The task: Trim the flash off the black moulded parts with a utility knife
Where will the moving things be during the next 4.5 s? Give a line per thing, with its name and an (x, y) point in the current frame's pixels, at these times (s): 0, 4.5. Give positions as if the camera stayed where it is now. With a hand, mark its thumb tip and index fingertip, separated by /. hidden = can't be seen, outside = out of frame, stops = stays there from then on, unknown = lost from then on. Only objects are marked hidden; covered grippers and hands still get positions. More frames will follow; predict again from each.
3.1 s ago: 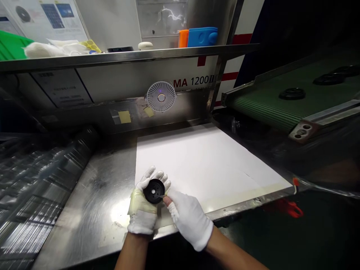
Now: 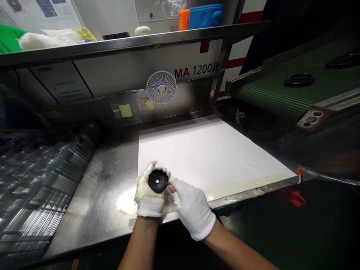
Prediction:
black round moulded part: (158, 181) (111, 189)
black round moulded part: (299, 80) (185, 169)
utility knife: (171, 185) (190, 156)
left hand: (154, 165)/(154, 162) (97, 174)/(110, 163)
right hand: (171, 187)/(169, 189) (184, 159)/(190, 165)

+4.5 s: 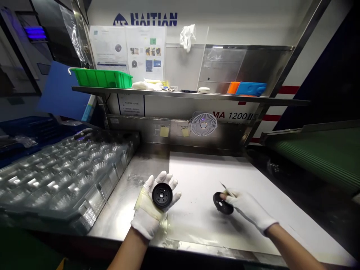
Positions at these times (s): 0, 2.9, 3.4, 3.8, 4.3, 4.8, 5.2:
black round moulded part: (223, 202) hidden (211, 197) (211, 197) (207, 191) (197, 184) (181, 182)
utility knife: (228, 191) hidden hidden hidden (214, 181) (220, 186) (194, 182)

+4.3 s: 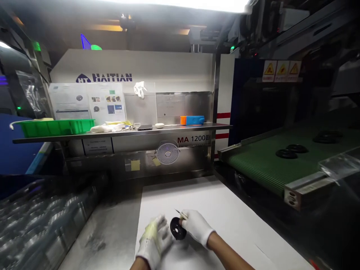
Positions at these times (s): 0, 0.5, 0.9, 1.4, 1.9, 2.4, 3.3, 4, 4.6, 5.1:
black round moulded part: (178, 229) (163, 224) (145, 227) (152, 229) (157, 224) (158, 226) (154, 225) stops
utility knife: (182, 214) (182, 222) (157, 224) (160, 240) (165, 237) (168, 235) (164, 232) (160, 237) (160, 239) (160, 241)
left hand: (164, 212)/(166, 213) (164, 210)/(164, 208) (143, 212)/(144, 208) (148, 215)/(150, 205) (155, 206)/(154, 205) (155, 208)/(156, 207) (151, 210)/(154, 204) (148, 208)/(149, 206) (149, 207)/(151, 208) (151, 208)/(152, 208)
right hand: (182, 221)/(181, 224) (185, 222)/(184, 231) (158, 224)/(156, 233) (161, 237)/(159, 244) (167, 233)/(167, 242) (169, 236)/(168, 243) (165, 232)/(164, 237) (161, 236)/(162, 243) (161, 238)/(161, 246) (161, 239)/(162, 247)

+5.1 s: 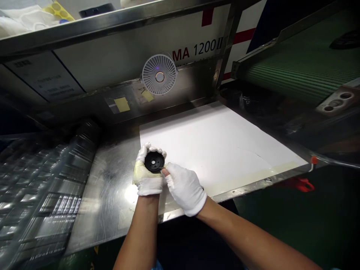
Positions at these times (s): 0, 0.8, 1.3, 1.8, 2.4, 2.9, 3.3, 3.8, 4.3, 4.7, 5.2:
black round moulded part: (154, 161) (151, 163) (153, 165) (155, 168) (166, 178) (171, 187) (171, 192) (166, 189) (167, 194) stops
utility knife: (164, 170) (168, 169) (234, 163) (240, 172) (265, 184) (229, 171) (216, 172) (210, 177) (211, 181) (208, 181) (207, 179)
right hand: (165, 169)/(167, 173) (169, 169)/(168, 178) (244, 147)/(213, 153) (238, 162)/(226, 153) (228, 171)/(218, 174) (197, 180)/(196, 182) (185, 182)/(185, 185) (179, 182)/(180, 185) (177, 186)/(180, 188) (175, 187)/(180, 191) (175, 187)/(180, 195)

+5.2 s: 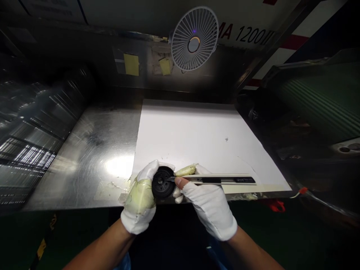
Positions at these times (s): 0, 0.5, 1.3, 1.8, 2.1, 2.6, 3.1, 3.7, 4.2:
black round moulded part: (163, 182) (165, 182) (167, 184) (167, 185) (166, 188) (173, 181) (176, 183) (175, 183) (181, 193)
utility knife: (214, 179) (216, 179) (216, 178) (217, 181) (216, 181) (226, 179) (223, 181) (222, 185) (224, 172)
left hand: (157, 164)/(171, 169) (162, 163)/(175, 176) (165, 166)/(177, 180) (167, 167)/(178, 186) (162, 167)/(178, 188) (180, 183)/(179, 171) (180, 184)/(183, 174) (180, 185)/(183, 174) (189, 199)/(193, 186)
right hand: (174, 177)/(175, 185) (176, 176)/(178, 190) (181, 176)/(179, 187) (180, 177)/(178, 187) (180, 180)/(178, 190) (201, 174)/(200, 173) (192, 176)/(193, 187) (192, 178)/(192, 183) (201, 177)/(202, 181)

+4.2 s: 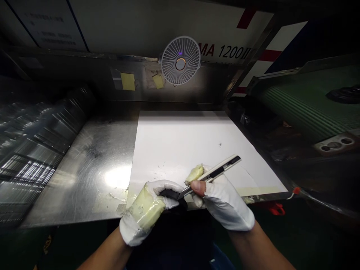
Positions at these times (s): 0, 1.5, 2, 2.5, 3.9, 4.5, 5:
black round moulded part: (173, 198) hidden hidden (95, 124) stops
black round moulded part: (342, 96) hidden outside (183, 174) (153, 163) (147, 161) (146, 163)
utility knife: (211, 175) hidden outside (170, 149) (165, 163) (162, 161) (161, 162)
right hand: (191, 181)/(193, 186) outside outside (169, 154)/(167, 155) (166, 166)/(166, 171) (164, 166)/(162, 170) (162, 166)/(161, 170)

